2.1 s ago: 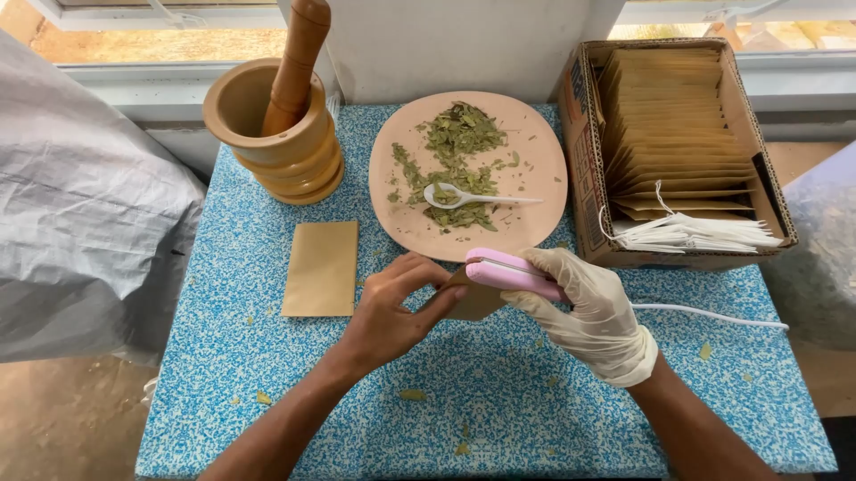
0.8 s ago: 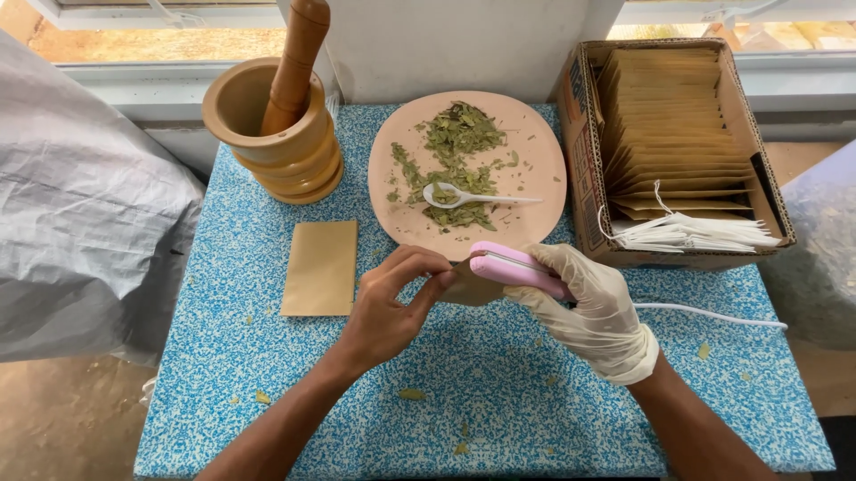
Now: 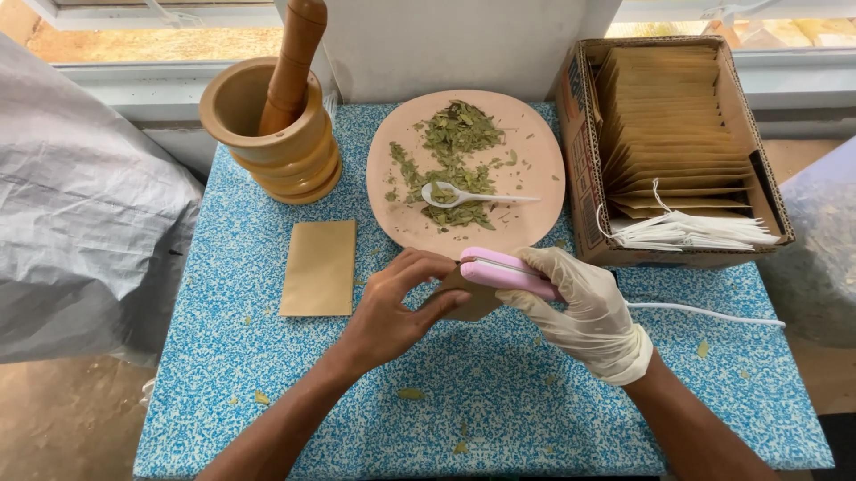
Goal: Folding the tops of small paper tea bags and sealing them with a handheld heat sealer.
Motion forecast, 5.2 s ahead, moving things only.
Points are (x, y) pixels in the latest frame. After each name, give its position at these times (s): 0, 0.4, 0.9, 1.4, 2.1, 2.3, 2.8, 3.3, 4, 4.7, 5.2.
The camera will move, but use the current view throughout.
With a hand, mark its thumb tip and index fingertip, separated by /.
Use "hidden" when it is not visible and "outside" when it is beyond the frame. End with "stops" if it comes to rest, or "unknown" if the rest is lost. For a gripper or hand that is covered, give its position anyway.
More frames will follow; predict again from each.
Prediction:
pink handheld heat sealer: (531, 278) (529, 279) (528, 281) (527, 283) (529, 282) (528, 281) (533, 279) (534, 277) (530, 280) (530, 282) (658, 285)
brown paper sachet: (468, 293) (468, 291) (466, 293) (467, 294) (467, 295) (466, 294) (467, 289) (467, 294) (467, 293) (468, 299) (465, 276)
left hand: (465, 295)/(462, 279) (465, 290)/(466, 283) (462, 295)/(464, 286) (462, 296)/(464, 286) (464, 295)/(462, 291) (463, 295)/(456, 292) (463, 290)/(450, 289) (465, 288)/(444, 294) (464, 294)/(467, 286) (471, 293)/(473, 287) (453, 275)/(457, 255)
right hand: (506, 287)/(520, 257) (504, 287)/(516, 259) (503, 288)/(515, 260) (499, 287)/(509, 261) (502, 288)/(511, 260) (505, 286)/(514, 258) (509, 286)/(520, 258) (508, 286)/(521, 256) (506, 286)/(518, 258) (503, 292)/(513, 260) (627, 303)/(631, 272)

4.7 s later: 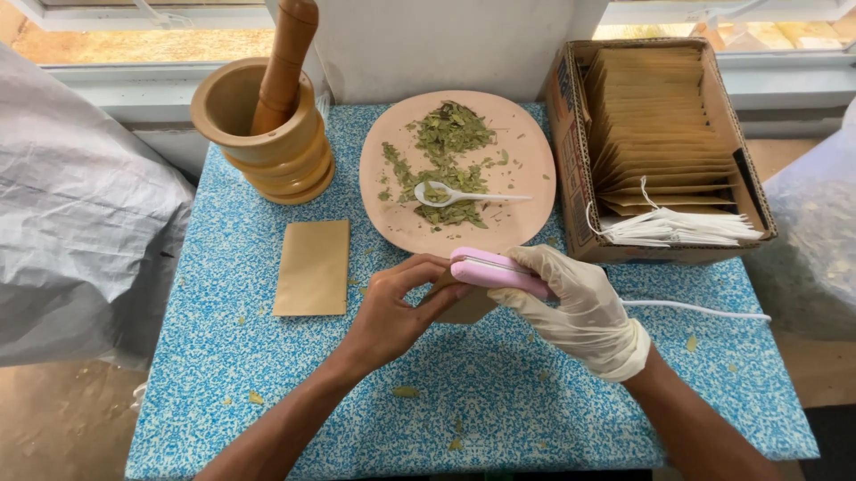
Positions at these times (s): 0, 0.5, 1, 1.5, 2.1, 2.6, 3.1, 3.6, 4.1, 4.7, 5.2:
pink handheld heat sealer: (522, 278) (648, 280) (688, 334) (709, 334) stops
brown paper sachet: (460, 295) (458, 272) (450, 268) (466, 273) (615, 171) (715, 127) (760, 106) (735, 126) (740, 135) (732, 147) (689, 167)
left hand: (464, 289)/(465, 283) (445, 271)/(450, 252) (439, 267)/(442, 251) (456, 272)/(458, 253) (598, 183)/(577, 190) (686, 148)/(712, 113) (629, 186)/(663, 184) (621, 187)/(635, 190) (633, 199)/(614, 163) (638, 177)/(602, 161) (627, 171)/(595, 156)
right hand: (495, 288)/(504, 257) (616, 298)/(620, 267) (659, 350)/(693, 303) (631, 324)/(658, 254) (620, 181)/(594, 153) (707, 135)/(706, 125) (784, 117)/(768, 103) (751, 137)/(739, 118) (773, 147)/(759, 130) (763, 153)/(752, 145) (722, 163)/(714, 170)

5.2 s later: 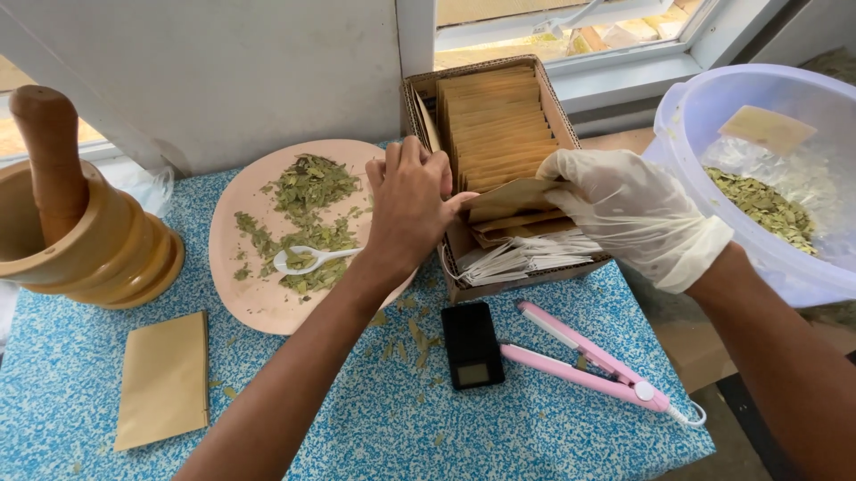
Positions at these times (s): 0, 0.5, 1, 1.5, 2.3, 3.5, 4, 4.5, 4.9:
brown paper sachet: (519, 198) (508, 209) (503, 211) (512, 209) (510, 211) hidden hidden hidden hidden
left hand: (480, 202)/(445, 194) (484, 203)/(443, 195) (485, 202)/(457, 191) (504, 226)/(486, 219) (493, 219)/(487, 214) (454, 209)/(458, 190) (484, 194)/(464, 163) (480, 198)/(460, 162) (482, 193)/(465, 155)
right hand: (552, 186)/(547, 194) (540, 203)/(549, 202) (532, 207)/(541, 212) (519, 212)/(538, 213) (527, 207)/(543, 207) (558, 212)/(541, 180) (543, 211)/(537, 187) stops

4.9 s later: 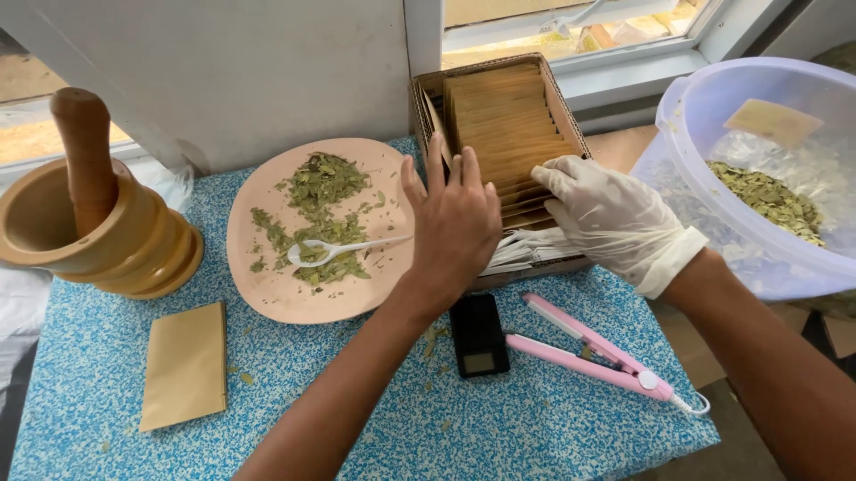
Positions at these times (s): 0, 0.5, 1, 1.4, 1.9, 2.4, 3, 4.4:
white paper tea bag: hidden (496, 248) (493, 239) (494, 236) (462, 215) (341, 323) (322, 353) (315, 362)
left hand: (486, 188)/(470, 152) (483, 251)/(475, 252) (478, 241)/(473, 244) (480, 227)/(477, 231) (450, 224)/(450, 201) (341, 308)/(342, 306) (315, 336)/(318, 343) (310, 345)/(319, 336)
right hand: (548, 201)/(540, 181) (509, 247)/(503, 236) (507, 248)/(509, 233) (510, 236)/(519, 209) (482, 207)/(476, 194) (344, 310)/(341, 302) (337, 332)/(339, 323) (321, 350)/(323, 335)

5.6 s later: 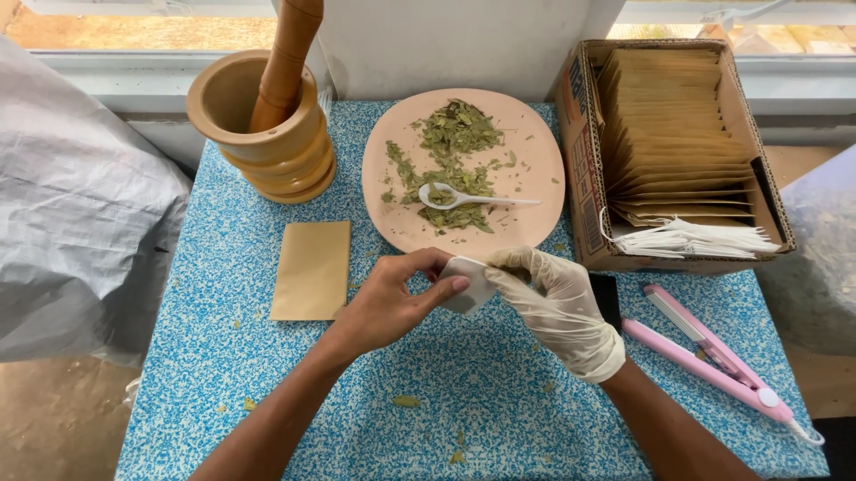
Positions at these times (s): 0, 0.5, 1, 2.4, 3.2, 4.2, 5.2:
left hand: (465, 283)/(468, 274) (460, 281)/(458, 275) (465, 285)/(458, 276) (471, 297)/(463, 289) (463, 279)/(466, 272) (461, 271)/(451, 249) (458, 277)/(463, 273)
right hand: (484, 271)/(484, 266) (484, 269)/(486, 250) (487, 280)/(486, 263) (467, 304)/(481, 291) (479, 281)/(480, 276) (485, 273)/(486, 265) (487, 269)/(487, 264)

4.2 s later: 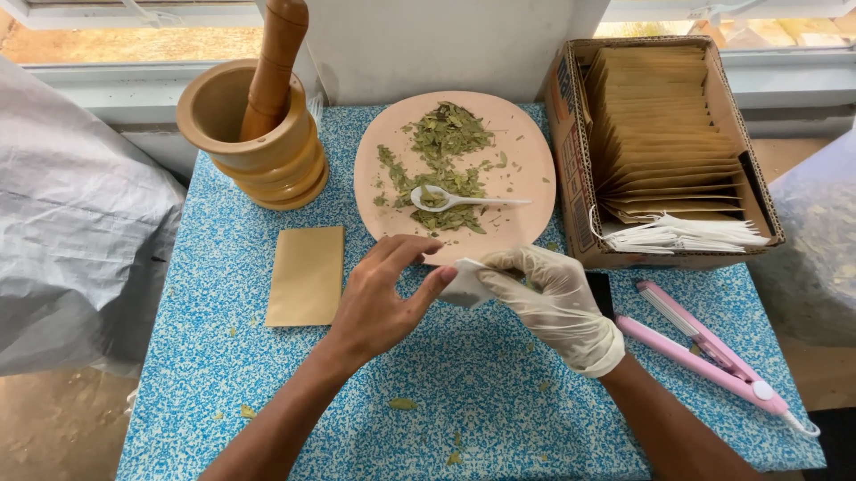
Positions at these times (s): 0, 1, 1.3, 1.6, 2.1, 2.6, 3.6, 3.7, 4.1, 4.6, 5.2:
left hand: (452, 272)/(443, 251) (449, 279)/(454, 274) (448, 275)/(456, 270) (450, 280)/(452, 262) (452, 281)/(453, 273) (452, 281)/(450, 275) (452, 274)/(450, 268) (453, 274)/(451, 268) (451, 271)/(451, 267) stops
right hand: (477, 274)/(477, 266) (478, 270)/(479, 264) (479, 268)/(478, 265) (479, 267)/(477, 264) (479, 269)/(478, 264) (480, 267)/(479, 262) (474, 274)/(480, 263) (468, 274)/(476, 267) (471, 271)/(479, 266) (469, 267)/(476, 263) (620, 367)/(657, 293)

